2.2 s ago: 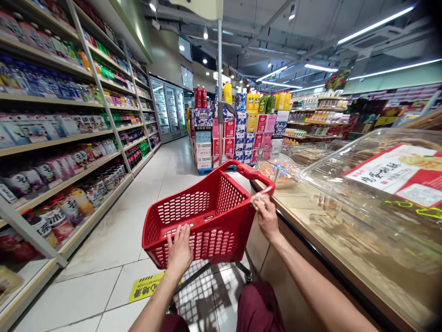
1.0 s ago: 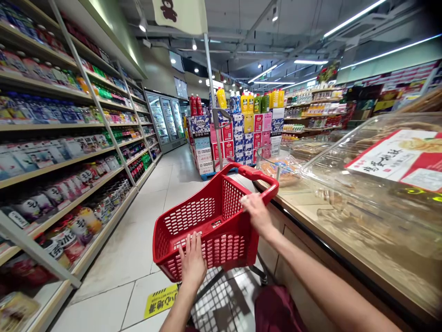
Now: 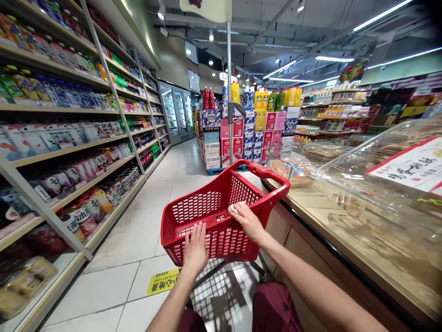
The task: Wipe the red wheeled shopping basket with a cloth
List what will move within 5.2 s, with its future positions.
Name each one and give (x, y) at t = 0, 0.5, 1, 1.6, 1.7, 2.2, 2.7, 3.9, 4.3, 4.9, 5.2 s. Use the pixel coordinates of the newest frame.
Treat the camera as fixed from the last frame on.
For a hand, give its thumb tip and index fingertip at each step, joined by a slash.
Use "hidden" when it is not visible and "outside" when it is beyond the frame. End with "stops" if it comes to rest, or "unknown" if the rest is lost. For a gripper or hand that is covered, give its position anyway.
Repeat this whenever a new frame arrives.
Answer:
off-white cloth: (233, 209) (231, 206) (213, 222) (188, 243) (189, 233) (215, 248) (218, 229) (268, 180) (266, 182) (238, 206) (240, 203)
left hand: (201, 249)/(202, 226) (189, 250)/(188, 228) (169, 254)/(175, 237) (165, 259)/(170, 236) (165, 259)/(172, 237) (178, 252)/(185, 233) (184, 247)/(191, 230) (195, 244)/(200, 225) (190, 247)/(198, 227) (194, 252)/(198, 230) (195, 250)/(199, 228)

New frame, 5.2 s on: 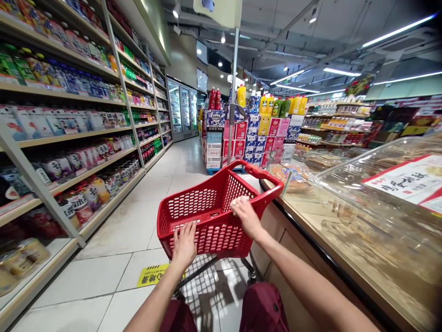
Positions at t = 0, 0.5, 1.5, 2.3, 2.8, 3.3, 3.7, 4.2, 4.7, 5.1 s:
red wheeled shopping basket: (213, 215) (214, 216) (209, 220) (223, 222) (225, 223) (225, 225) (225, 222) (225, 223) (221, 228) (218, 230)
off-white cloth: (238, 202) (222, 209) (207, 234) (240, 243) (229, 247) (225, 271) (242, 254) (248, 267) (246, 256) (230, 255)
left hand: (190, 243)/(195, 223) (187, 241)/(191, 223) (201, 254)/(201, 245) (208, 256)/(209, 253) (208, 259)/(214, 252) (202, 259)/(212, 253) (207, 262)/(218, 250) (211, 261)/(219, 253) (205, 268)/(214, 257) (196, 270)/(203, 249)
right hand: (241, 210)/(233, 204) (227, 217)/(218, 212) (212, 240)/(204, 233) (240, 258)/(229, 246) (236, 262)/(226, 251) (227, 279)/(220, 271) (243, 275)/(234, 266) (250, 275)/(240, 270) (250, 266)/(242, 259) (235, 266)/(226, 256)

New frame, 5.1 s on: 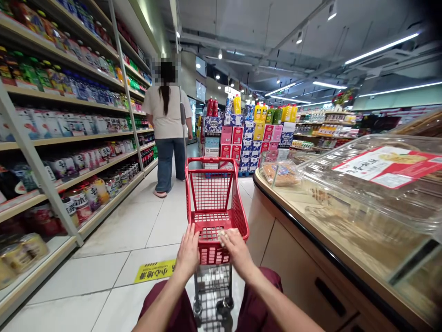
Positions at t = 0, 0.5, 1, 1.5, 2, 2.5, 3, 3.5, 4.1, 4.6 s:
off-white cloth: (224, 235) (240, 233) (237, 233) (220, 236) (225, 236) (222, 239) (227, 238) (247, 235) (231, 235) (231, 237)
left hand: (194, 250)/(200, 232) (196, 250)/(202, 229) (200, 250)/(205, 228) (199, 250)/(207, 229) (200, 251)/(207, 229) (200, 251)/(207, 230) (200, 251)/(206, 228) (201, 251)/(207, 229) stops
right hand: (228, 244)/(221, 236) (236, 245)/(228, 235) (235, 247)/(227, 235) (225, 246)/(216, 235) (235, 248)/(226, 233) (231, 247)/(222, 236) (236, 248)/(226, 236) (248, 249)/(238, 235) (243, 252)/(232, 237) (242, 253)/(231, 239)

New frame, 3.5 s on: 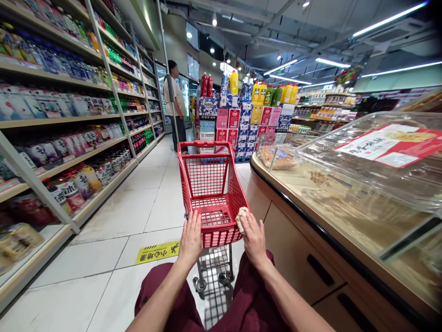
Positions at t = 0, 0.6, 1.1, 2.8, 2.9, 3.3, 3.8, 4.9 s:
off-white cloth: (241, 218) (225, 218) (226, 220) (220, 215) (217, 217) (223, 224) (219, 223) (223, 223)
right hand: (242, 231)/(232, 218) (237, 234)/(226, 221) (236, 235)/(225, 223) (222, 218)/(218, 216) (221, 219)/(217, 216) (230, 225)/(221, 216) (223, 233)/(221, 219) (236, 225)/(229, 217)

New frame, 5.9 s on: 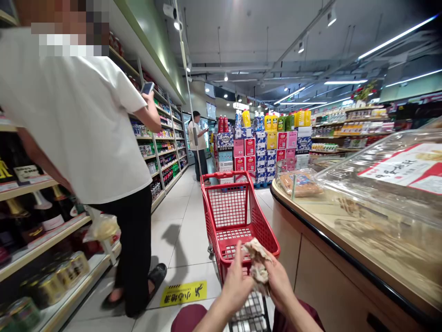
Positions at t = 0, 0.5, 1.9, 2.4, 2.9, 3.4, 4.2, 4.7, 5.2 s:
red wheeled shopping basket: (236, 231) (236, 231) (236, 231) (236, 233) (238, 233) (236, 234) (225, 235) (218, 236) (214, 239)
off-white cloth: (258, 262) (239, 267) (242, 263) (267, 247) (261, 260) (282, 263) (284, 265) (279, 251) (281, 239)
left hand: (245, 279)/(240, 244) (229, 250)/(234, 251) (240, 252)/(250, 257) (231, 259)/(233, 262) (243, 263)/(241, 271) (262, 275)/(260, 280) (243, 246)/(239, 243) (237, 246)/(230, 245) (239, 245)/(236, 242)
right hand: (262, 255)/(256, 248) (241, 268)/(234, 258) (250, 268)/(238, 251) (264, 259)/(254, 250) (266, 264)/(256, 252) (285, 262)/(277, 247) (283, 256)/(274, 250) (281, 254)/(274, 247) (285, 252)/(276, 239)

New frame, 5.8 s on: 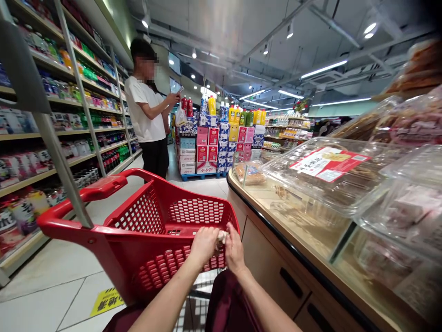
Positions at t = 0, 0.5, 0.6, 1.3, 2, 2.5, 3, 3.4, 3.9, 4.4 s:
red wheeled shopping basket: (157, 235) (161, 229) (164, 228) (158, 230) (163, 233) (168, 232) (172, 227) (168, 224) (166, 217) (164, 214)
off-white cloth: (221, 238) (191, 229) (202, 230) (158, 235) (160, 235) (169, 240) (164, 231) (188, 223) (229, 218) (223, 218)
left hand: (218, 236)/(221, 234) (188, 227)/(188, 227) (198, 230)/(197, 229) (167, 229)/(165, 233) (164, 224)/(158, 231) (148, 234)/(150, 221) (145, 229)/(151, 226) (148, 220)/(152, 216) (183, 222)/(185, 219) (182, 220)/(183, 218)
right hand: (229, 235)/(229, 220) (225, 228)/(221, 222) (226, 229)/(221, 225) (227, 225)/(222, 228) (223, 229)/(221, 224) (176, 231)/(172, 229) (166, 238)/(159, 227) (196, 231)/(187, 223) (224, 224)/(217, 216) (220, 225)/(217, 215)

